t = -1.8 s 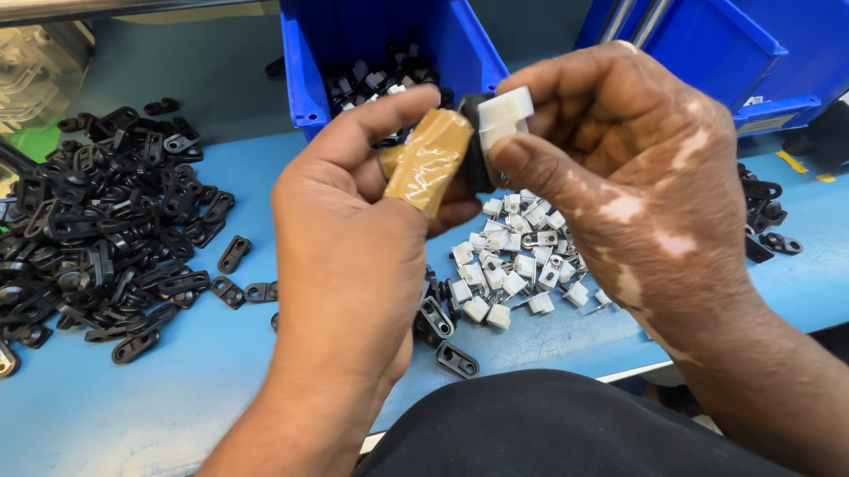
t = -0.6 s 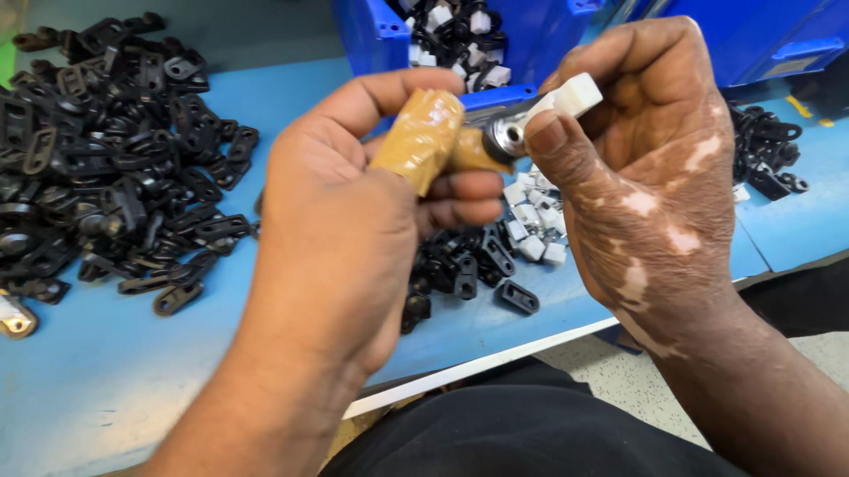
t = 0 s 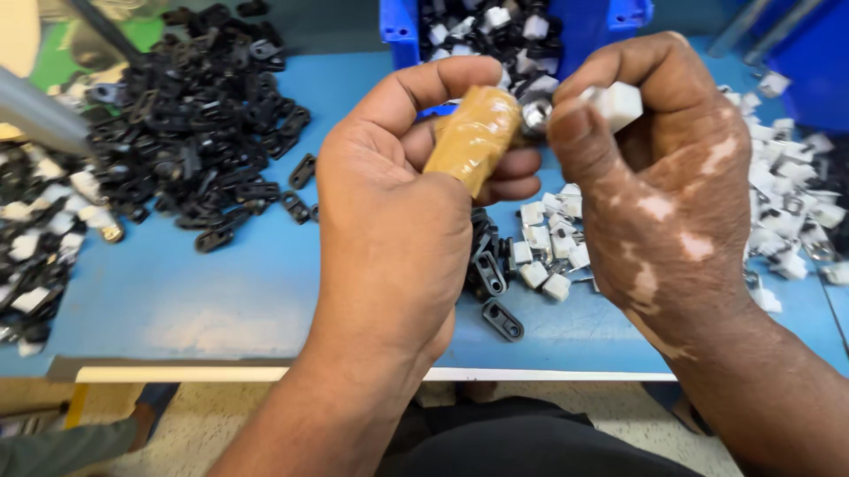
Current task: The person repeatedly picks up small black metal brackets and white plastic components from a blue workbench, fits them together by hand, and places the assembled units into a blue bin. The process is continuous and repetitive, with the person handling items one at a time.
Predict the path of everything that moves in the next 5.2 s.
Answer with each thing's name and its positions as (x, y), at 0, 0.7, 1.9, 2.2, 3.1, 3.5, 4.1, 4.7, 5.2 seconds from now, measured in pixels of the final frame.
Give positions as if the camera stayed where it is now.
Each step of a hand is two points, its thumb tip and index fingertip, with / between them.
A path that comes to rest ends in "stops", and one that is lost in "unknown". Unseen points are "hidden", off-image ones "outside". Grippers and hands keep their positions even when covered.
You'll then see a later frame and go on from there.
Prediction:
white plastic component with metal plate: (608, 106) (597, 132) (575, 138) hidden hidden hidden hidden hidden hidden
black oval bracket: (533, 114) (561, 110) (551, 135) hidden hidden hidden hidden hidden hidden
white plastic component with metal plate: hidden hidden hidden hidden (542, 195) (566, 162) (562, 159) (547, 141) (566, 138)
black oval bracket: hidden hidden hidden hidden (489, 195) (541, 176) (516, 165) (549, 188) (547, 172)
left hand: (502, 125)/(493, 85) (532, 108)/(523, 75) (444, 212)/(466, 188) (485, 248)/(487, 224) (478, 213)/(472, 153) (510, 218)/(523, 157) (480, 207)/(513, 186) (532, 191)/(532, 122) (531, 190)/(545, 109)
right hand: (552, 115)/(569, 95) (584, 169)/(618, 112) (593, 210)/(581, 162) (570, 238)/(565, 216) (544, 216)/(538, 186) (567, 183)/(564, 145) (568, 179)/(566, 141) (556, 165)/(546, 139) (572, 173)/(561, 134)

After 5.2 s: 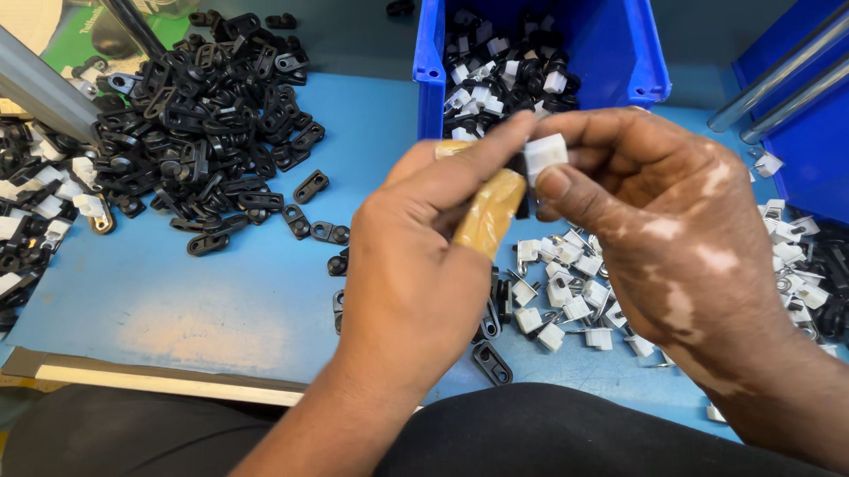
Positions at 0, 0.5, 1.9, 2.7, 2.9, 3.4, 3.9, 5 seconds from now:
white plastic component with metal plate: (545, 155) (548, 162) (586, 167) (576, 213) (595, 173) hidden hidden hidden
black oval bracket: (520, 186) (519, 213) (540, 118) (552, 204) (573, 169) hidden hidden hidden
white plastic component with metal plate: hidden hidden hidden hidden hidden (536, 252) (546, 197) (452, 143)
black oval bracket: hidden hidden hidden hidden hidden hidden (527, 217) (454, 198)
left hand: (498, 201)/(519, 123) (510, 153)/(512, 127) (530, 181)/(519, 119) (520, 182)/(534, 184) (519, 233)/(516, 228) (492, 282)/(488, 263) (490, 235)/(502, 195) (408, 185)/(408, 140)
right hand: (545, 191)/(544, 151) (549, 186)/(580, 142) (551, 197)/(576, 148) (558, 252)/(590, 204) (596, 230)/(599, 164) (537, 263)/(540, 240) (536, 222)/(539, 187) (458, 159)/(437, 121)

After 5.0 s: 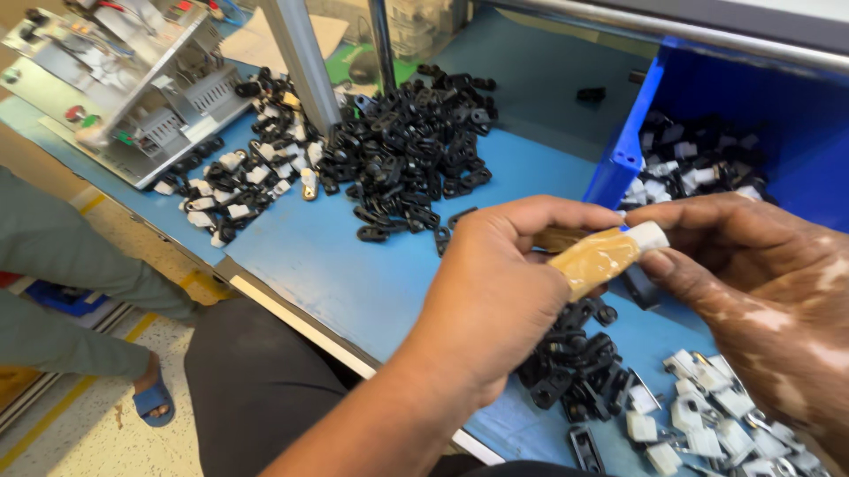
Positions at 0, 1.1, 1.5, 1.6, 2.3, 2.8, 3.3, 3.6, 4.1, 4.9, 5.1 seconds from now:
white plastic component with metal plate: (646, 240) (660, 224) (749, 209) (748, 216) (742, 215) (726, 233) (669, 262) (678, 262) (745, 192) hidden hidden
black oval bracket: (639, 284) (616, 260) (666, 221) (675, 238) (666, 242) (656, 225) (689, 219) (670, 241) (767, 174) hidden hidden
white plastic component with metal plate: hidden hidden hidden hidden hidden hidden hidden hidden hidden (682, 372) (714, 321)
left hand: (614, 261)/(621, 229) (598, 222)/(596, 208) (628, 222)/(635, 195) (640, 223)/(639, 189) (638, 227)/(652, 181) (638, 224)/(626, 186) (628, 243)/(628, 204) (631, 233)/(638, 210) (544, 277)/(559, 259) (631, 304)/(661, 289) (624, 288)/(650, 272)
right hand: (648, 254)/(637, 220) (641, 245)/(684, 208) (706, 234)/(752, 198) (701, 235)/(739, 199) (697, 239)/(735, 196) (668, 216)/(680, 205) (633, 296)/(695, 248) (640, 303)/(718, 253) (809, 257)/outside (673, 372)/(686, 360) (704, 335)/(718, 323)

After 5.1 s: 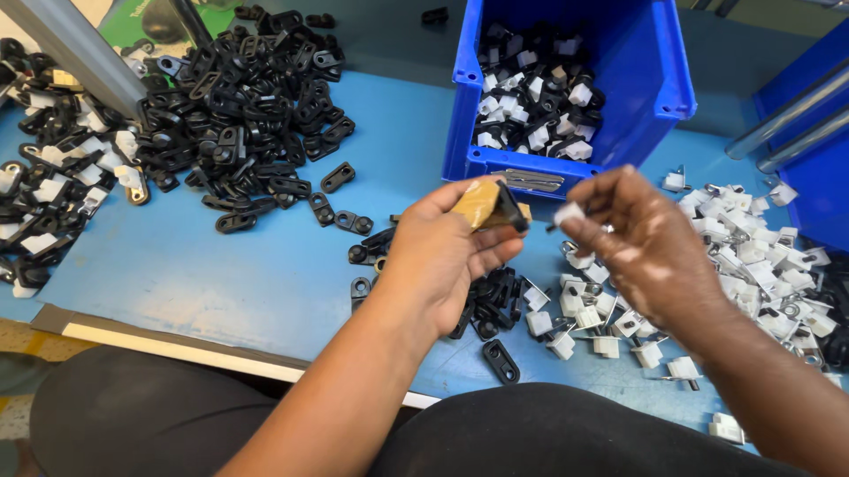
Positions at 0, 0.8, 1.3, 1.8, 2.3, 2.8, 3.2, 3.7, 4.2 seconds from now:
white plastic component with metal plate: (568, 216) (559, 188) (559, 171) (583, 170) (593, 156) (590, 147) (543, 158) (530, 205) (554, 191)
black oval bracket: (511, 207) (538, 208) (531, 182) (544, 193) (546, 195) (531, 161) (497, 140) (524, 149) (535, 166)
left hand: (485, 209)/(505, 185) (510, 202)/(531, 198) (501, 215)/(511, 155) (525, 189)/(529, 153) (517, 183)/(516, 158) (501, 180)/(493, 143) (475, 158)/(465, 108) (492, 176)/(485, 124) (486, 188)/(493, 118)
right hand: (562, 231)/(571, 216) (567, 213)/(563, 183) (561, 200)/(573, 149) (562, 197)/(612, 138) (572, 177)/(616, 126) (552, 165)/(558, 135) (506, 171)/(520, 125) (502, 243)/(568, 168) (526, 250)/(601, 163)

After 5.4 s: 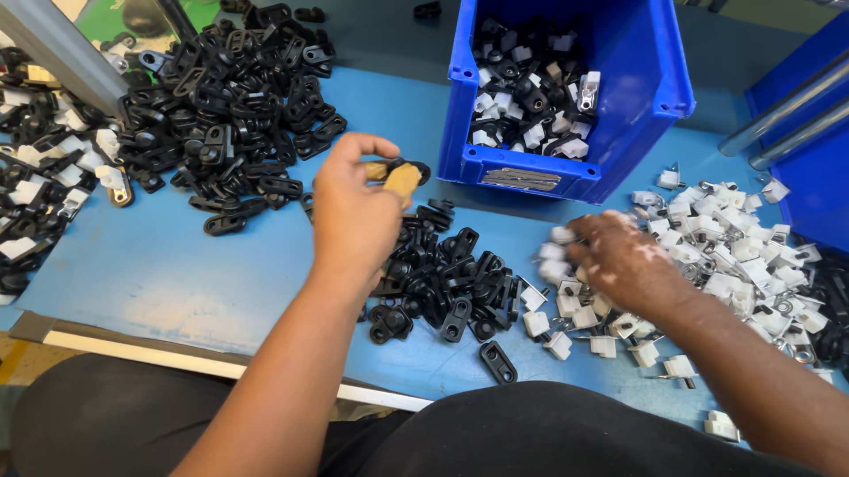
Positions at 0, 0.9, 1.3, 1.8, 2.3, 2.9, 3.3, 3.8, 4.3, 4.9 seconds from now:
white plastic component with metal plate: (562, 236) (513, 203) (500, 205) (505, 213) (490, 171) (497, 168) (521, 154) (505, 148) (513, 125) (475, 177)
black oval bracket: (406, 172) (474, 241) (475, 234) (480, 226) (472, 199) (466, 199) (480, 200) (453, 190) (440, 136) (428, 160)
left hand: (412, 175)/(395, 154) (439, 230)/(465, 219) (449, 222)/(476, 218) (451, 218)/(474, 215) (457, 213)/(453, 144) (438, 192)/(436, 162) (453, 196)/(443, 156) (438, 173)/(424, 138) (412, 171)/(400, 120) (415, 156)/(392, 105)
right hand: (566, 256)/(574, 243) (519, 230)/(518, 203) (503, 228)/(506, 186) (515, 230)/(500, 197) (489, 209)/(488, 162) (483, 215)/(521, 156) (491, 190)/(535, 131) (469, 176)/(505, 111) (454, 139)/(474, 96) (443, 207)/(450, 157)

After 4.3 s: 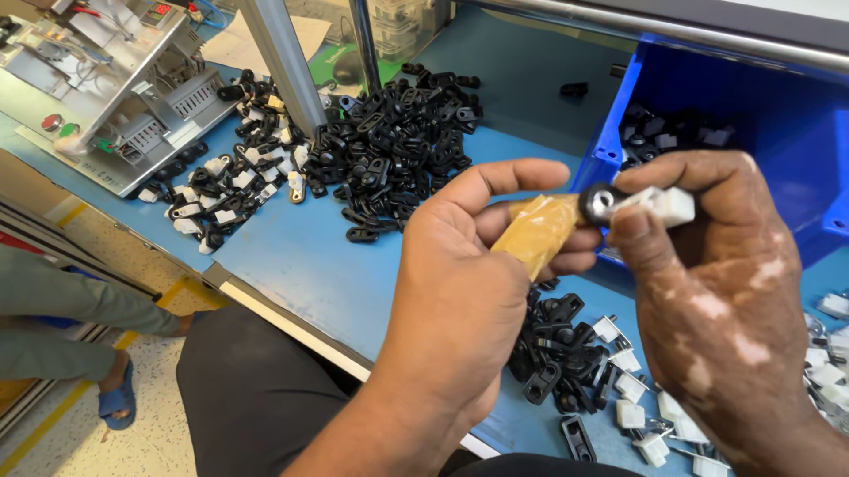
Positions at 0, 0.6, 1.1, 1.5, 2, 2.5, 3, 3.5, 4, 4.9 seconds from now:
white plastic component with metal plate: (659, 208) (612, 243) (599, 261) (598, 262) (620, 235) (652, 254) (680, 272) (672, 218) hidden hidden
black oval bracket: (600, 204) (582, 220) (591, 217) (600, 217) (608, 212) (633, 246) (664, 253) hidden hidden hidden
white plastic component with metal plate: hidden hidden hidden hidden hidden hidden hidden (723, 302) (727, 317) (703, 279)
black oval bracket: hidden hidden hidden hidden hidden hidden hidden hidden (568, 279) (584, 291)
left hand: (571, 225)/(567, 187) (576, 215)/(564, 176) (567, 234)/(574, 191) (562, 232)/(571, 206) (562, 211)/(582, 190) (599, 240)/(612, 233) (615, 246)/(648, 257) (568, 279)/(570, 266) (563, 288)/(566, 271) (560, 281)/(579, 265)
right hand: (613, 208)/(635, 180) (586, 259)/(600, 222) (577, 294)/(608, 245) (567, 291)/(619, 240) (579, 278)/(655, 214) (613, 289)/(688, 203) (657, 311)/(718, 228) (742, 250)/(821, 182) (715, 328)/(741, 321) (690, 291)/(700, 260)

